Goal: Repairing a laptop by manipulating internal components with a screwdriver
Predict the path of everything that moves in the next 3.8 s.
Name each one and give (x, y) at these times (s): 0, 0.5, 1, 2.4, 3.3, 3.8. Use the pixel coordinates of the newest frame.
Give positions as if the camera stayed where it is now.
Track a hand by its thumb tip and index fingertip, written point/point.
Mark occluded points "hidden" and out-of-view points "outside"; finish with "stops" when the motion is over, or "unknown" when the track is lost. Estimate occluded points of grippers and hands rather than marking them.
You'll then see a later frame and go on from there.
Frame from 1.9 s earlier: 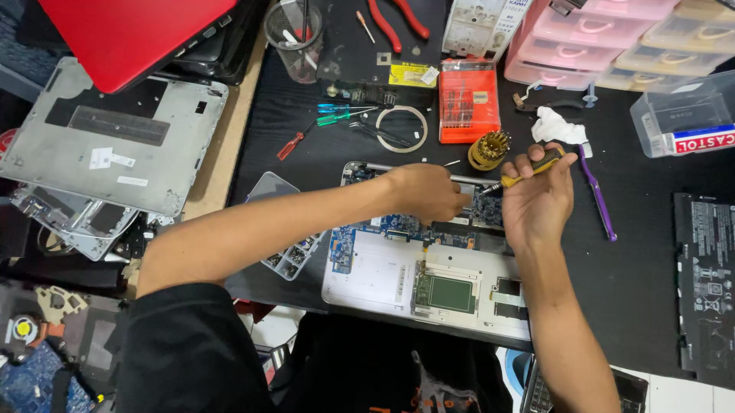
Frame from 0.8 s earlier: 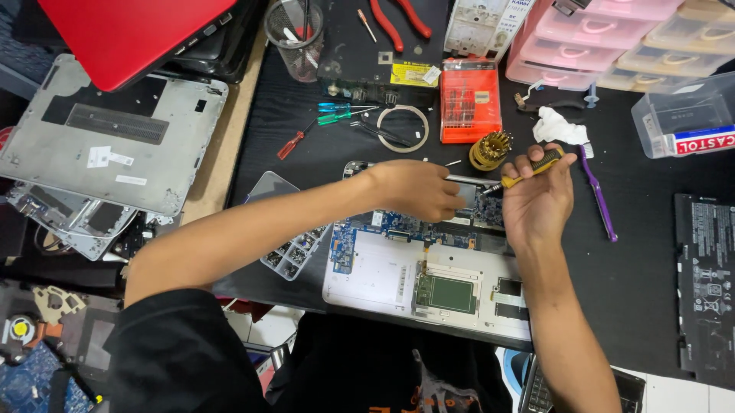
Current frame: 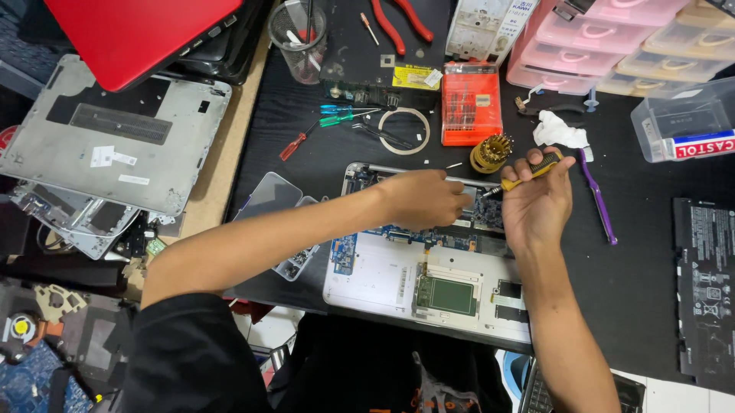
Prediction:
yellow and black screwdriver: (528, 174) (529, 175) (529, 175) (480, 189) (501, 199) (500, 207)
left hand: (429, 219)/(446, 212) (437, 212)/(454, 202) (440, 164)/(437, 157) (414, 179)/(413, 175) (460, 212)/(446, 176) (458, 190)/(446, 180)
right hand: (574, 160)/(550, 153) (573, 159)/(550, 153) (577, 160)/(552, 151) (507, 175)/(465, 156) (530, 186)/(485, 168) (520, 194)/(498, 187)

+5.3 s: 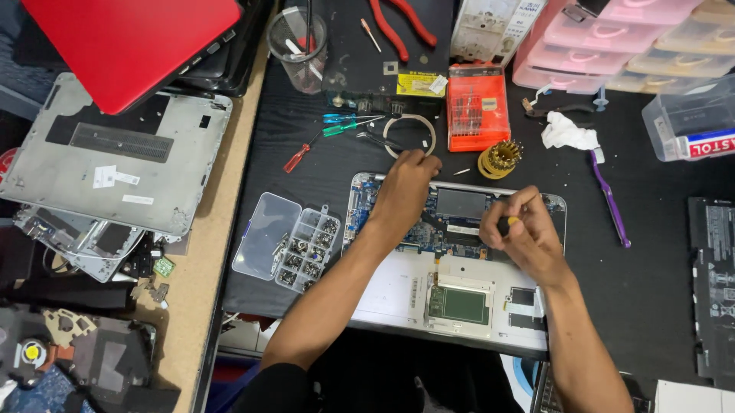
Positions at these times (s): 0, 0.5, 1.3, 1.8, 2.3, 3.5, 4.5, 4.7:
yellow and black screwdriver: (504, 226) (503, 230) (494, 239) (497, 238) (488, 233) (502, 225) (499, 232) (503, 233)
left hand: (437, 169)/(437, 169) (436, 170)/(437, 169) (424, 175)/(434, 172) (421, 179)/(432, 169) (425, 175)/(431, 169) (423, 181)/(437, 166) (465, 221)/(469, 218) (466, 223)/(470, 225)
right hand: (518, 221)/(509, 216) (518, 231)/(506, 221) (510, 231)/(503, 250) (505, 227)/(511, 249) (497, 227)/(493, 227) (512, 224)/(510, 214) (519, 223)/(482, 231) (511, 240)/(504, 222)

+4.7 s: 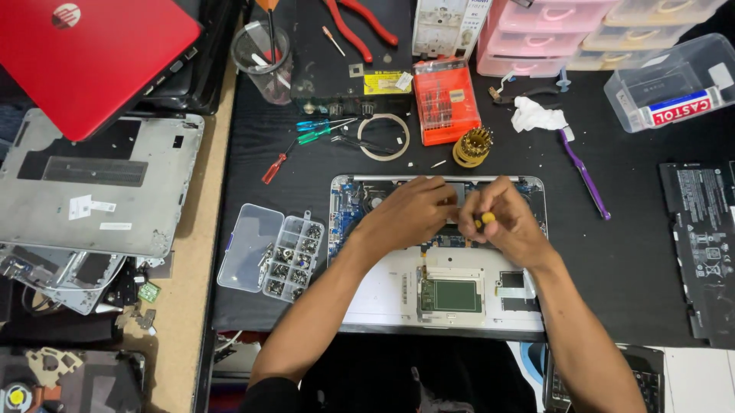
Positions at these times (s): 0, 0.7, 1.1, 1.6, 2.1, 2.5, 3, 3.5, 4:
right hand: (490, 225)/(482, 209) (505, 211)/(476, 205) (511, 210)/(473, 210) (482, 229)/(485, 216) (486, 222)/(487, 218) (502, 206)/(486, 202) (501, 203)/(480, 209) (504, 200)/(472, 220) (508, 196)/(469, 214)

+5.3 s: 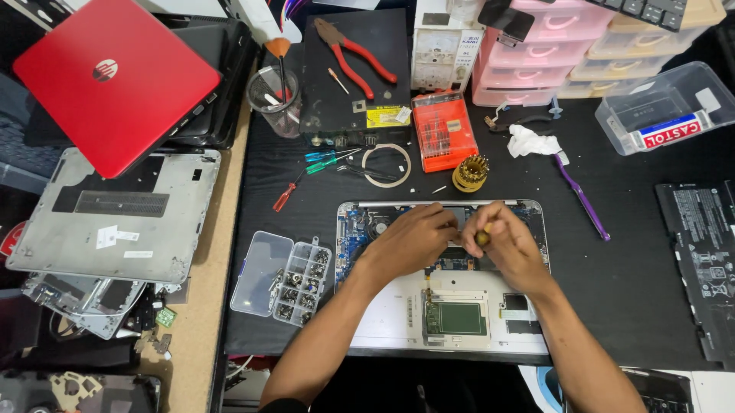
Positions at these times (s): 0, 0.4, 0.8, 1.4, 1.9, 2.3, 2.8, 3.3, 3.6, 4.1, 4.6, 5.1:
yellow and black screwdriver: (481, 239) (505, 222) (517, 222) (518, 219) (519, 217) (506, 210) (475, 225) (453, 241) (449, 242) (448, 244) (441, 243) (435, 236)
left hand: (447, 239)/(452, 240) (451, 244)/(462, 242) (470, 259)/(468, 256) (468, 256)/(472, 243) (428, 202)/(424, 204) (394, 174)/(403, 173) (414, 194)/(419, 188) (428, 228)/(429, 224) (427, 227)/(429, 224) (426, 227)/(430, 223) (423, 236)/(430, 223) (418, 260)/(421, 250)
right hand: (496, 222)/(477, 229) (533, 204)/(506, 225) (564, 192)/(537, 204) (567, 187)/(544, 197) (569, 187)/(541, 194) (527, 194)/(524, 184) (477, 222)/(499, 199) (455, 244)/(474, 222) (448, 246)/(468, 225) (440, 250)/(463, 230) (442, 244)/(444, 229) (430, 240)/(431, 219)

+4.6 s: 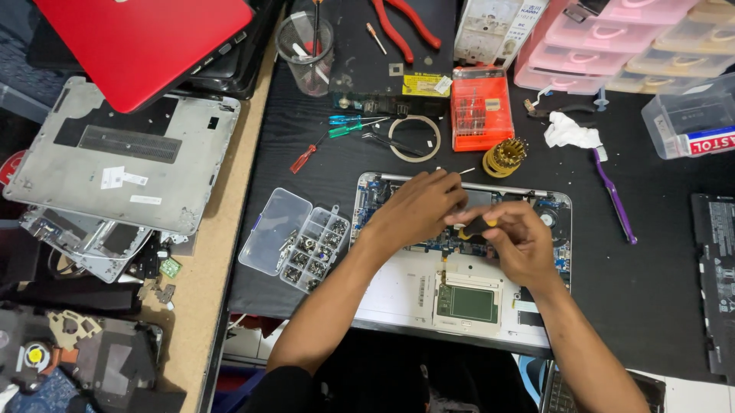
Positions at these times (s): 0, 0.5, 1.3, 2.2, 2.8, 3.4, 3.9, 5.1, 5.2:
yellow and black screwdriver: (474, 227) (467, 218) (460, 232) (473, 223) (478, 227) (465, 227) (470, 220) stops
left hand: (447, 218)/(457, 205) (442, 242)/(446, 232) (444, 232)/(445, 228) (479, 223)/(495, 197) (484, 237)/(488, 229) (464, 195)/(459, 190) (447, 216)/(446, 210) (452, 215)/(448, 213) (449, 216)/(453, 215)
right hand: (476, 228)/(480, 213) (461, 222)/(466, 200) (458, 236)/(452, 223) (486, 221)/(475, 213) (474, 229)/(460, 226) (476, 228)/(472, 216) (484, 218)/(477, 212) (484, 234)/(466, 213) (476, 225)/(465, 220)

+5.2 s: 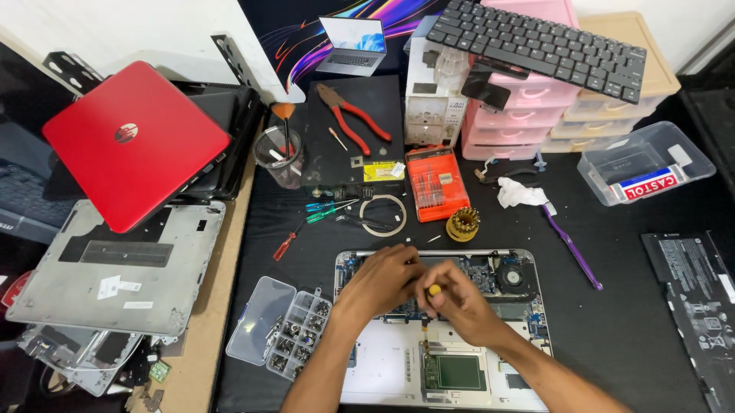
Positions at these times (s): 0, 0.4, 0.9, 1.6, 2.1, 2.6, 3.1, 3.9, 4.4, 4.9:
yellow and black screwdriver: (433, 293) (432, 295) (433, 294) (434, 292) (434, 292) (436, 285) (452, 267) (498, 250) (514, 249) (515, 248)
left hand: (418, 285)/(422, 283) (422, 282)/(424, 279) (417, 282)/(416, 278) (417, 282)/(414, 280) (418, 284)/(413, 280) (420, 284)/(412, 280) (416, 291)/(416, 283) (413, 247)/(414, 243) (432, 265)/(433, 262) (441, 309)/(433, 286)
right hand: (433, 295)/(425, 290) (437, 293)/(424, 295) (446, 278)/(419, 293) (448, 277)/(426, 290) (448, 285)/(421, 277) (438, 288)/(432, 276) (471, 257)/(445, 260) (527, 247)/(506, 232) (555, 245)/(530, 229) (556, 233)/(530, 224)

